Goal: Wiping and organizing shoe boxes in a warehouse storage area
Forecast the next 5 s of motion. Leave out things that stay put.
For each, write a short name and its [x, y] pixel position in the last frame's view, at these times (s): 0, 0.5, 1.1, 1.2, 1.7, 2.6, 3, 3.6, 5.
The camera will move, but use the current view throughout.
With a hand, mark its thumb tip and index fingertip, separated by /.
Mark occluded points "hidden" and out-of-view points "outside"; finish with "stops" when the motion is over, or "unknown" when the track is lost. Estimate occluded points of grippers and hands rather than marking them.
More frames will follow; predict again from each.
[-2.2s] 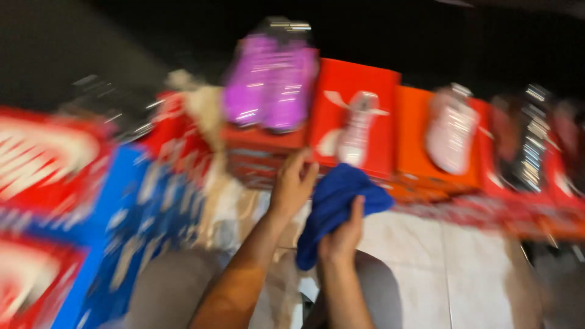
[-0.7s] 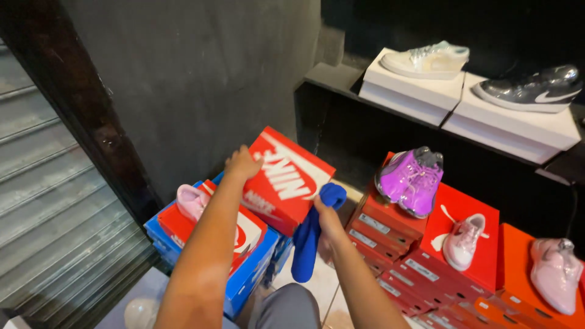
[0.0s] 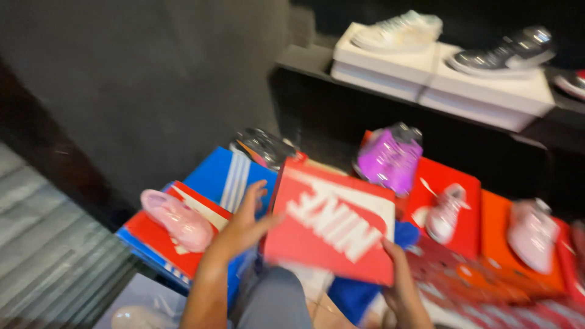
blue cleaning cloth: [358, 291] outside outside outside outside outside outside outside outside
small red Nike shoe box: [333, 223] outside outside outside outside outside outside outside [431, 318]
left hand: [280, 216]/[267, 188] outside/[386, 294] outside outside outside outside/[385, 315] outside/[392, 328] outside/[381, 325] outside/[363, 294]
right hand: [388, 245]/[373, 243] outside outside outside outside outside outside outside outside

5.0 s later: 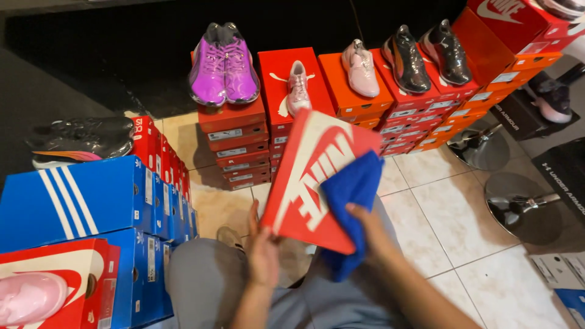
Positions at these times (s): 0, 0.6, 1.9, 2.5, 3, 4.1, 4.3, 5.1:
blue cleaning cloth: [352, 206] [337, 201] [326, 150] [369, 119] [367, 109] [369, 116] [361, 120] [346, 120]
small red Nike shoe box: [318, 179] [256, 195] [284, 105] [329, 91] [290, 138] [335, 85] [337, 87] [318, 89]
small pink and white sneaker: [298, 88] [298, 88] [298, 88] [298, 88] [298, 88] [298, 88] [294, 84] [285, 61]
left hand: [275, 229]/[261, 201] [239, 221]/[248, 209] [272, 78]/[252, 75] [298, 66]/[290, 65] [293, 116]/[296, 88] [297, 95]/[283, 84] [303, 91]/[283, 79] [294, 71]/[276, 57]
right hand: [351, 211]/[342, 204] [324, 224]/[320, 222] [330, 129]/[320, 137] [363, 118]/[357, 120] [369, 112]/[353, 109] [362, 110]/[362, 106] [362, 107]/[362, 107] [342, 103]/[346, 108]

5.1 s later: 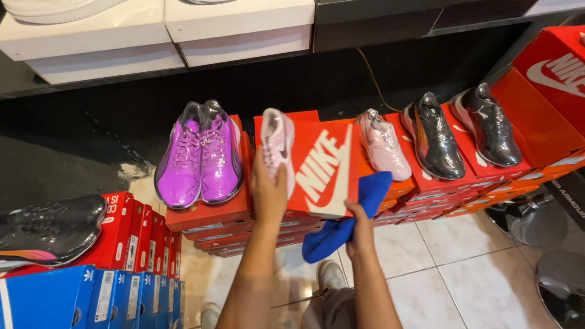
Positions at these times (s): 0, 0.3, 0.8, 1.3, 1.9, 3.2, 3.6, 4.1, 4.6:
blue cleaning cloth: [352, 218] [323, 222] [334, 213] [335, 215] [360, 205] [152, 310] [156, 300] outside outside
small red Nike shoe box: [322, 168] [302, 183] [297, 166] stops
small pink and white sneaker: [277, 148] [290, 152] stops
blue Adidas shoe box: [50, 300] [50, 300] [50, 300] [50, 300] [50, 300] [59, 312] [76, 305] outside outside
left hand: [284, 167]/[264, 149] [300, 170]/[281, 151] [293, 214]/[268, 185] [296, 202]/[270, 181] [212, 270]/[212, 266] [3, 314]/outside [29, 308]/outside outside outside
right hand: [348, 200]/[354, 198] [323, 196]/[328, 200] [329, 204]/[337, 202] [330, 204]/[337, 201] [351, 216]/[349, 209] [145, 307]/[154, 303] [123, 319]/[151, 286] outside/[305, 320] outside

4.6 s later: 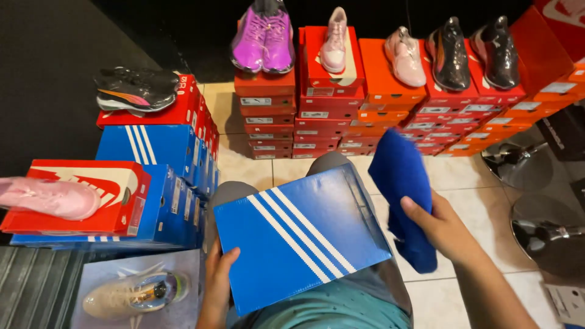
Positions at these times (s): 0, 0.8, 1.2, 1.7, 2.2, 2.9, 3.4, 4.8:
blue cleaning cloth: [404, 194] [298, 182] [256, 226] [249, 228] [299, 198] [271, 228] [282, 230] [367, 216]
blue Adidas shoe box: [300, 238] [299, 238] [295, 244] [294, 253] [304, 246] [316, 230] [312, 230] [293, 232]
left hand: [236, 250]/[234, 227] [233, 258]/[238, 245] [228, 263]/[235, 253] [236, 263]/[235, 243] [233, 259]/[234, 243] [234, 249]/[241, 230] [230, 246]/[232, 232] [297, 188]/[281, 184]
right hand: [400, 208]/[396, 210] [277, 196]/[266, 165] [245, 263]/[213, 253] [196, 217]/[199, 222] [251, 199]/[251, 200] [242, 248]/[225, 215] [257, 258]/[234, 231] [362, 191]/[349, 177]

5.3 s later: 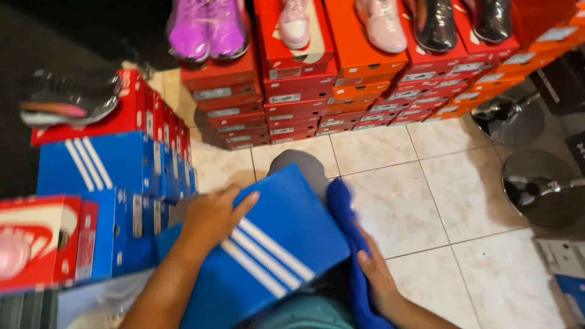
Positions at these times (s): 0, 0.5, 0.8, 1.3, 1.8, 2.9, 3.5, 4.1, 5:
blue cleaning cloth: [355, 251] [170, 302] [307, 207] [228, 293] [220, 297] [239, 228] [246, 235] [263, 223] outside
blue Adidas shoe box: [261, 251] [254, 222] [241, 226] [246, 247] [265, 225] [244, 258] [246, 262] [267, 260] [243, 309]
left hand: [253, 193]/[241, 186] [233, 167]/[232, 180] [227, 168]/[227, 178] [205, 198]/[203, 172] [225, 303]/[212, 275] [202, 185]/[171, 143] [199, 235]/[165, 201] [208, 220]/[204, 234] outside
right hand: [358, 249]/[352, 220] outside [287, 237]/[284, 208] [231, 308]/[208, 268] [246, 180]/[253, 167] [207, 218]/[203, 156] [191, 225]/[217, 222] [221, 225]/[233, 206] outside

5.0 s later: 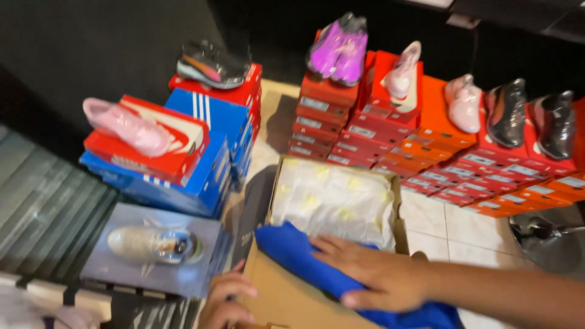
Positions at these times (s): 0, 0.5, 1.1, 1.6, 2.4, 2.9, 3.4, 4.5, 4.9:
blue cleaning cloth: [338, 274] [344, 272] [353, 251] [377, 242] [442, 269] [455, 214] [398, 183] [377, 212] [397, 172]
blue Adidas shoe box: [331, 242] [333, 239] [335, 220] [334, 238] [362, 208] [384, 149] [336, 156] [336, 182] [344, 157]
left hand: [260, 317]/[252, 319] [246, 325]/[257, 298] [265, 290]/[266, 278] unknown
right hand: [347, 303]/[315, 257] [368, 290]/[333, 261] [390, 288]/[358, 258] [432, 240]/[402, 235] [426, 224]/[411, 224] [442, 176]/[436, 176] [377, 165]/[370, 167] [373, 201]/[379, 199] [403, 167]/[403, 164]

